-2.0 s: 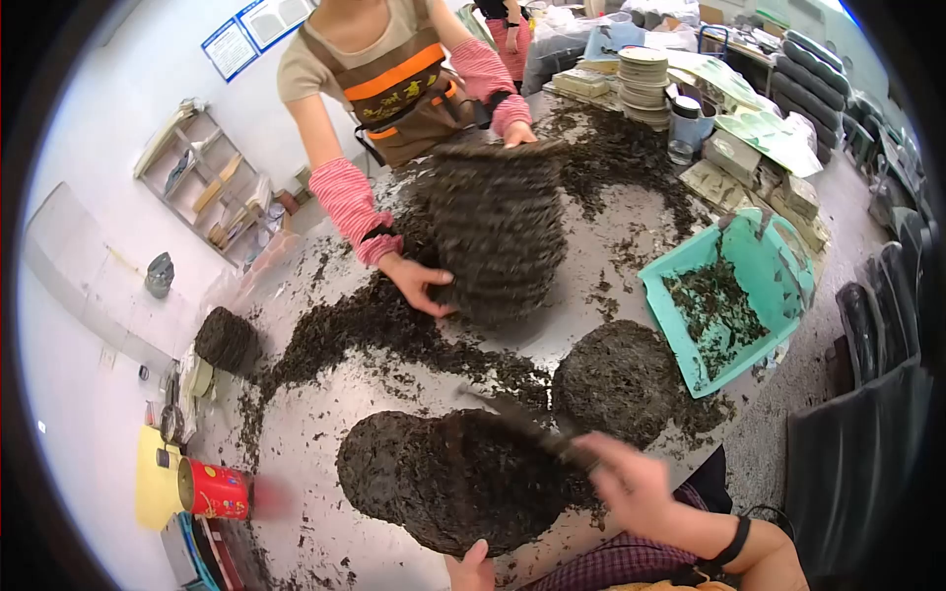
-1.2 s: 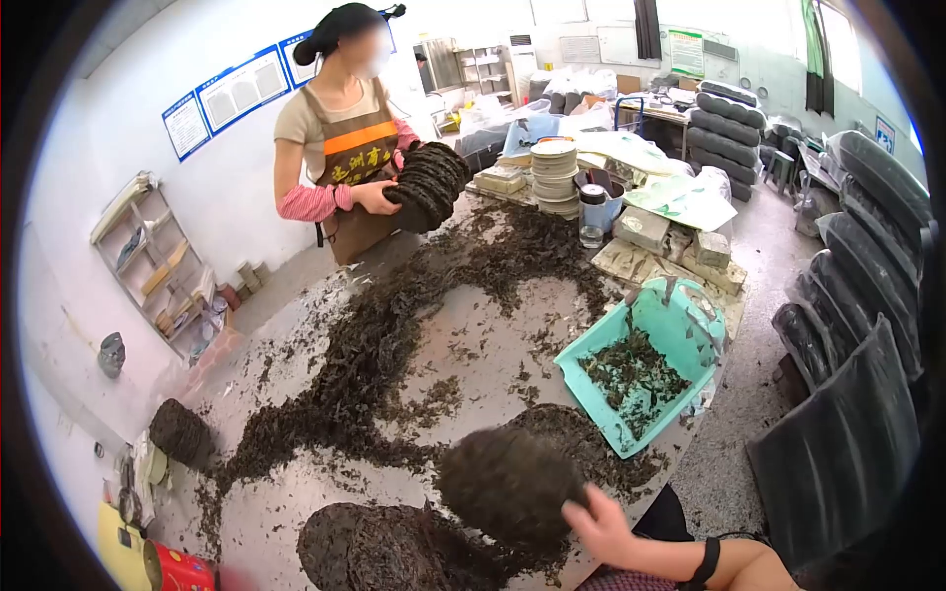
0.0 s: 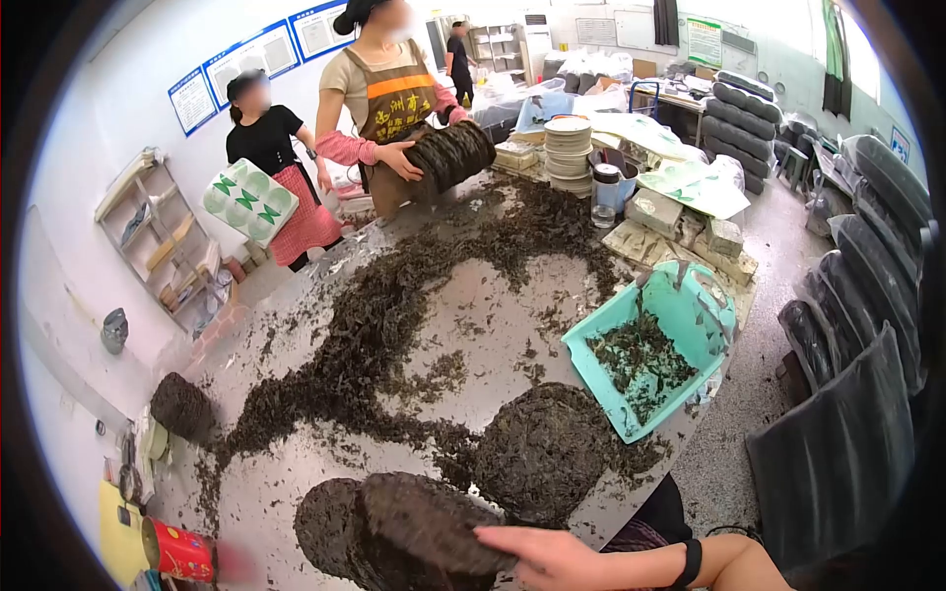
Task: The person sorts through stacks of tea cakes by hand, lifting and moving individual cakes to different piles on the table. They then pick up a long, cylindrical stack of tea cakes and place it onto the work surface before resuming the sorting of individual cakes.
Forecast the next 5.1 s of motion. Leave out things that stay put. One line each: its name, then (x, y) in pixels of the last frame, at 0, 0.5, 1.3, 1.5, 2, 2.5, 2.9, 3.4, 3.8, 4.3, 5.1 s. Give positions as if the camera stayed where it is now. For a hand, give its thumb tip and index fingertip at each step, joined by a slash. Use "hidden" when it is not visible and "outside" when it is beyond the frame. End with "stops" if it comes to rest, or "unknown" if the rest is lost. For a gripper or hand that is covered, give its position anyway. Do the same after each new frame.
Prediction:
round dark tea cake: (433, 523) (532, 445) (532, 445) (532, 445) hidden hidden hidden hidden hidden hidden hidden
round dark tea cake: hidden (432, 535) (432, 532) (429, 533) (534, 449) (546, 443) hidden hidden hidden hidden hidden
round dark tea cake: hidden hidden hidden hidden (421, 535) (441, 533) (544, 444) (544, 444) (544, 444) hidden hidden
round dark tea cake: hidden hidden hidden hidden hidden hidden (424, 539) (428, 534) (430, 518) (512, 459) (479, 459)
left hand: outside/(421, 576) outside/(423, 567) outside/(468, 554) outside/(459, 563) outside/(427, 566) outside/(439, 574) outside/(433, 571) outside/(423, 576) outside/(437, 568) (404, 567)/(404, 554) (437, 579)/(414, 566)
right hand: (516, 575)/(494, 533) (540, 544)/(530, 503) outside/(450, 527) outside/(452, 537) (563, 518)/(561, 473) (519, 576)/(486, 535) (596, 483)/(612, 432) outside/(464, 545) (505, 579)/(476, 531) (593, 481)/(597, 479) (454, 577)/(438, 555)

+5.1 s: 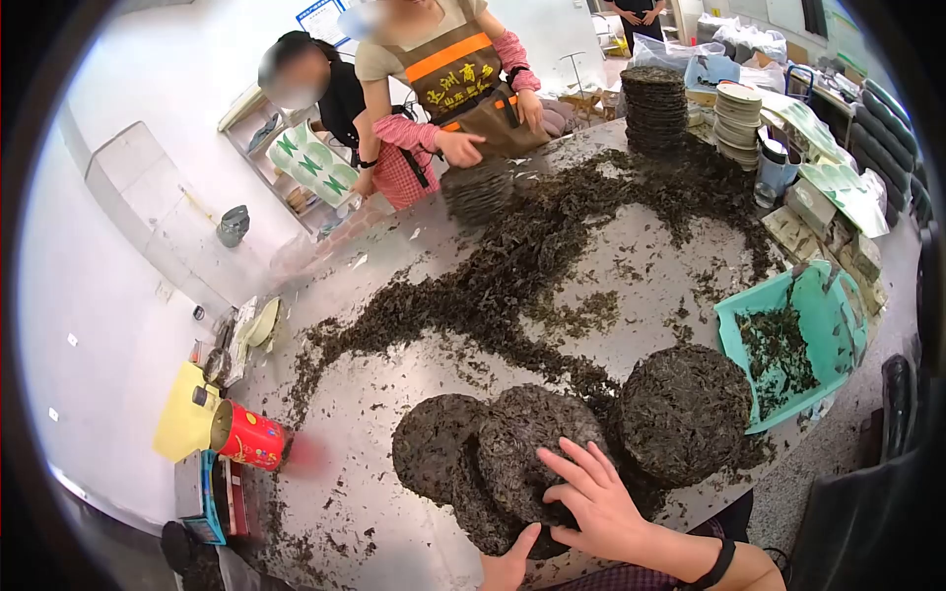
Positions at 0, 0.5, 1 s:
round dark tea cake: (541, 452) (637, 405) (698, 405)
stack of dark tea cakes: (500, 499) (532, 466) (547, 462)
left hand: (533, 523)/(513, 504) (504, 518)/(486, 495) (511, 522)/(488, 496)
right hand: (559, 526)/(556, 499) (661, 466)/(688, 437) (609, 527)/(607, 496)

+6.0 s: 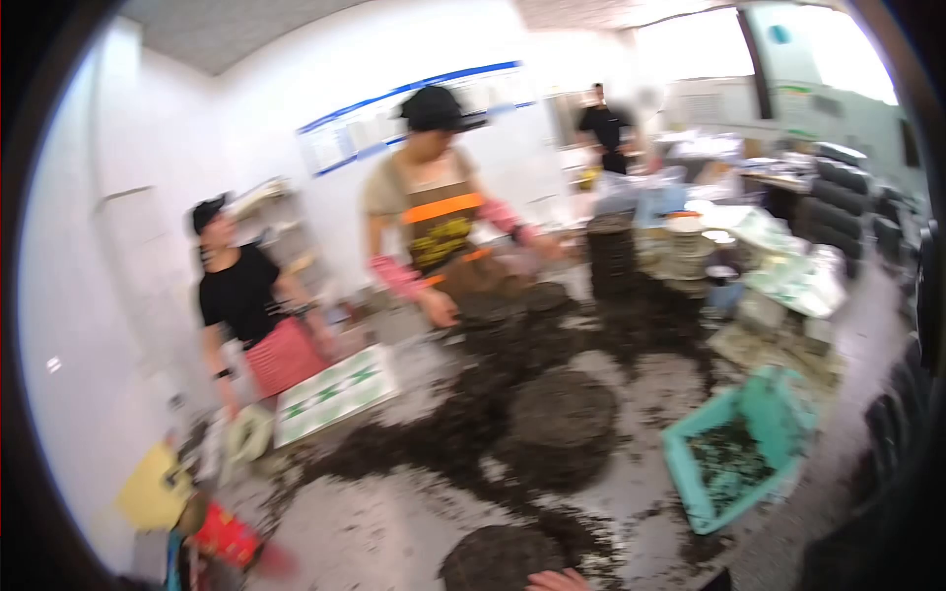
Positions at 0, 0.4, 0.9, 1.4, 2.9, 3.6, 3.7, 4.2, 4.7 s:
round dark tea cake: hidden (502, 567) (501, 568) (501, 567) (520, 567) (600, 520) (613, 520) (613, 520) hidden
round dark tea cake: hidden hidden hidden hidden hidden (495, 578) (497, 580) (519, 582) (600, 514)

